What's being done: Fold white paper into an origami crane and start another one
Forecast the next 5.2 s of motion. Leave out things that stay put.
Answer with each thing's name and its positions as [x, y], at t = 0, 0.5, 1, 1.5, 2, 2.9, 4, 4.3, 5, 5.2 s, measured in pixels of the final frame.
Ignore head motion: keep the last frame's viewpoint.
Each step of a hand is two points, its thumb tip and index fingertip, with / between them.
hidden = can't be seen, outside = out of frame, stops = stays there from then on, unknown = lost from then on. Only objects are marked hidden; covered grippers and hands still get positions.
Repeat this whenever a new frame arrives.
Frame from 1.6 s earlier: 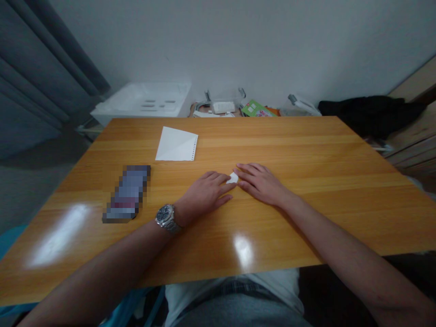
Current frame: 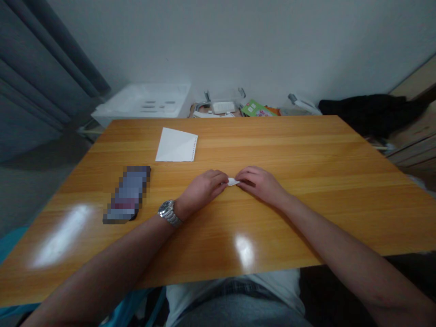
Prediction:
left hand: [227, 185]/[229, 184] [232, 184]/[231, 183] [234, 183]/[228, 183] [233, 180]/[231, 183] [231, 179]/[229, 178] [231, 180]/[230, 175] [229, 178]/[228, 170] [228, 178]/[228, 171] [226, 181]/[228, 178] [225, 182]/[228, 179]

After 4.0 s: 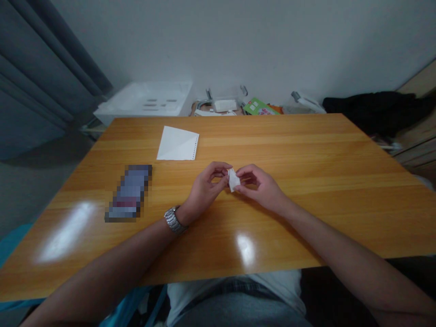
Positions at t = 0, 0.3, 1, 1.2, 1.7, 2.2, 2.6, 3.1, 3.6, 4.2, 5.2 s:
left hand: [230, 177]/[230, 169] [230, 177]/[229, 170] [227, 180]/[229, 177] [227, 181]/[229, 178] [226, 180]/[229, 177] stops
right hand: [236, 188]/[238, 177] [236, 188]/[238, 181] [239, 186]/[237, 183] [239, 186]/[236, 185] [238, 186]/[233, 183] [240, 183]/[237, 180] [240, 182]/[239, 179] [239, 182]/[238, 179] [239, 182]/[239, 178] [235, 188]/[236, 184] [234, 190]/[236, 187]

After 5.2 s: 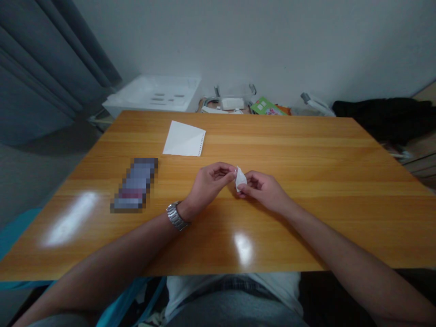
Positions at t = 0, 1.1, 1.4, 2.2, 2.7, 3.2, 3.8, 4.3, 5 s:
left hand: [238, 174]/[235, 173] [238, 176]/[236, 174] [240, 179]/[238, 174] [239, 178]/[238, 170] [241, 179]/[240, 176] [245, 184]/[244, 176] [241, 178]/[238, 178] [239, 175]/[236, 170] [237, 174]/[234, 172]
right hand: [238, 188]/[240, 186] [238, 190]/[240, 189] [239, 188]/[240, 186] [238, 190]/[239, 188] [239, 187]/[242, 191] [240, 186]/[245, 190] [239, 188]/[240, 190] [242, 187]/[244, 174] [244, 184]/[242, 173]

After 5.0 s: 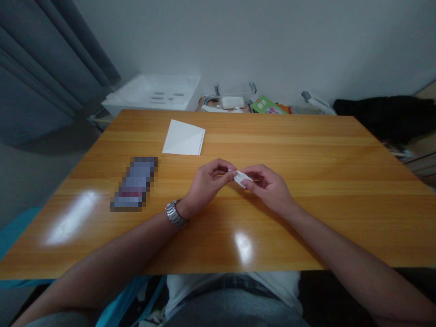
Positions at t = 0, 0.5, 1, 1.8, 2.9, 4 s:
left hand: [237, 174]/[234, 171] [237, 174]/[234, 173] [238, 174]/[232, 175] [234, 171]/[230, 167] [237, 189]/[243, 180] [236, 181]/[236, 173]
right hand: [243, 183]/[242, 172] [245, 178]/[244, 181] stops

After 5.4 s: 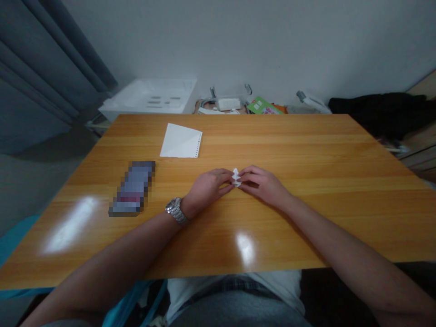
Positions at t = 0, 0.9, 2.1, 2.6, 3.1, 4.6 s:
left hand: [235, 186]/[236, 184] [227, 190]/[237, 184] [225, 195]/[237, 185] [223, 192]/[234, 185] [226, 194]/[234, 184] [232, 185]/[231, 182]
right hand: [241, 186]/[235, 184] [244, 189]/[234, 188] [244, 195]/[235, 185] [245, 194]/[237, 186] [244, 194]/[236, 186] [245, 184]/[240, 182]

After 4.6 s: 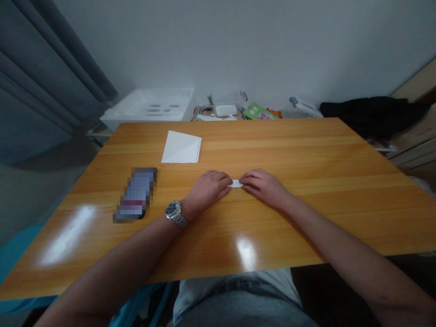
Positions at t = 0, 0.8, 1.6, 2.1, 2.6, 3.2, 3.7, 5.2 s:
left hand: [231, 188]/[231, 185] [232, 186]/[234, 184] [234, 189]/[235, 183] [232, 183]/[230, 176] [233, 184]/[232, 177] [233, 185]/[234, 178] [232, 185]/[231, 175] [233, 189]/[234, 184]
right hand: [244, 187]/[239, 185] [244, 182]/[240, 181] [241, 186]/[235, 182] [238, 187]/[233, 185] [235, 186]/[236, 180] [236, 186]/[234, 178] [235, 186]/[236, 179] [237, 190]/[236, 186]

